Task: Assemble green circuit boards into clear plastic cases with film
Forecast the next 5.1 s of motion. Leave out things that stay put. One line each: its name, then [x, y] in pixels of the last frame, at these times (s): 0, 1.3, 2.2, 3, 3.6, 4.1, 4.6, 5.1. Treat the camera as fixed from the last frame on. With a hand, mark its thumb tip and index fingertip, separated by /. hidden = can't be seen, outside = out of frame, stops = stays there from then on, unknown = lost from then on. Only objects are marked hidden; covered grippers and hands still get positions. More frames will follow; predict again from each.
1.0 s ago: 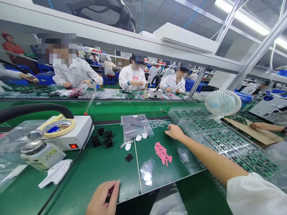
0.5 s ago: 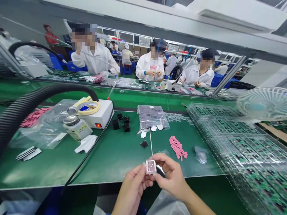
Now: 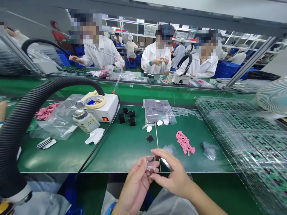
clear plastic case: [151, 163] [134, 163] [132, 162] [133, 174] [137, 171] stops
dark square film: [150, 139] [150, 139] [148, 141] [143, 162] [145, 159] stops
left hand: [146, 160]/[152, 158] [130, 160]/[137, 154] [129, 159]/[137, 154] [130, 166]/[139, 164] [133, 166]/[142, 162] stops
right hand: [155, 174]/[153, 154] [159, 133]/[158, 136] [152, 146]/[150, 138] [150, 167]/[145, 166] [148, 165]/[145, 174] [148, 164]/[145, 174] [149, 166]/[144, 174] [147, 170]/[145, 172]

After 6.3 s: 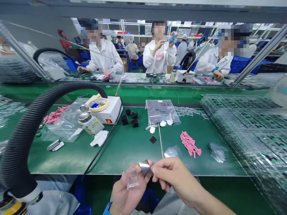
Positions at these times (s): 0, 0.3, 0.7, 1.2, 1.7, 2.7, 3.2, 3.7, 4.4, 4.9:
clear plastic case: [132, 179] [130, 181] [130, 183] [129, 183] [129, 183] [138, 180] [147, 168] [151, 176] [140, 181] [142, 179]
dark square film: [145, 168] [144, 170] [143, 172] [143, 173] [142, 173] [151, 175] [153, 163] [157, 166] [152, 170] [151, 167]
left hand: [126, 170]/[139, 171] [123, 173]/[137, 173] [121, 176]/[136, 176] [122, 179]/[136, 178] [123, 178]/[136, 178] [135, 173]/[146, 175] [143, 163]/[152, 161] [148, 169]/[155, 164] [135, 172]/[148, 173] [139, 171]/[149, 171]
right hand: [152, 170]/[154, 181] [151, 178]/[151, 186] [150, 181]/[150, 188] [148, 181]/[149, 188] [148, 180]/[150, 188] [155, 162]/[157, 171] [166, 169]/[162, 153] [160, 167]/[150, 158] [155, 178]/[152, 165] [156, 175]/[153, 183]

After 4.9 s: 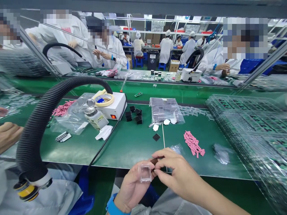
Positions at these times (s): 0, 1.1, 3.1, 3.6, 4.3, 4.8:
clear plastic case: [145, 173] [147, 172] [50, 206] [54, 204] [60, 202] [106, 210]
dark square film: [154, 162] [155, 161] [102, 204] hidden hidden [130, 183]
left hand: [142, 166]/[152, 166] [144, 166]/[153, 166] [49, 210]/[51, 199] unknown
right hand: [158, 171]/[156, 178] [160, 170]/[157, 177] [106, 202]/[107, 199] outside/[37, 214] outside [135, 188]/[125, 180]

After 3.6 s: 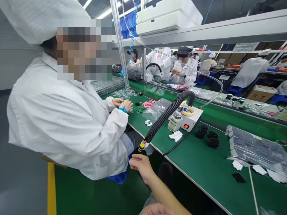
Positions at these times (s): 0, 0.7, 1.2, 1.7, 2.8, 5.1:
clear plastic case: [140, 157] [141, 158] [200, 196] [220, 198] [215, 194] hidden
dark square film: hidden hidden [220, 194] [233, 196] [215, 194] hidden
white film piece: [238, 165] [238, 165] [238, 165] [238, 165] [238, 165] [254, 179]
right hand: [132, 160]/[133, 155] [148, 185]/[150, 186] [223, 203]/[216, 187] [232, 210]/[227, 180] [229, 210]/[222, 183] [264, 188]/[255, 180]

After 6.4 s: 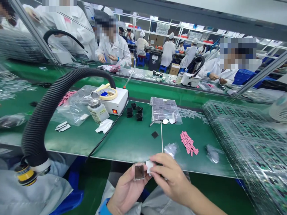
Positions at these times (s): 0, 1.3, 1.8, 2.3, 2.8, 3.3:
clear plastic case: [139, 173] hidden [120, 208] [125, 192] [129, 175] [130, 179]
dark square film: [139, 173] hidden [120, 208] [125, 192] [129, 175] [130, 179]
white film piece: [150, 167] hidden [36, 191] [49, 208] [146, 173] [150, 164]

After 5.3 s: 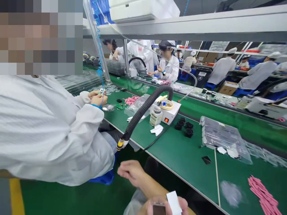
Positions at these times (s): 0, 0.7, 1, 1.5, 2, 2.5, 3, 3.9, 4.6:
clear plastic case: hidden [162, 192] [182, 191] [187, 194] [186, 193] [187, 195] [189, 197] [181, 192] [155, 205]
dark square film: hidden [162, 192] [182, 191] [187, 194] [186, 193] [187, 195] [189, 197] [181, 192] [155, 205]
white film piece: hidden [173, 185] [192, 186] hidden hidden hidden hidden [194, 188] [160, 185]
right hand: [126, 158]/[123, 165] [174, 187]/[172, 190] [215, 185]/[210, 188] [198, 191]/[188, 188] [194, 190]/[185, 186] [194, 182]/[192, 193] [191, 185]/[191, 195] [216, 197]/[205, 177] [163, 186]/[159, 175]

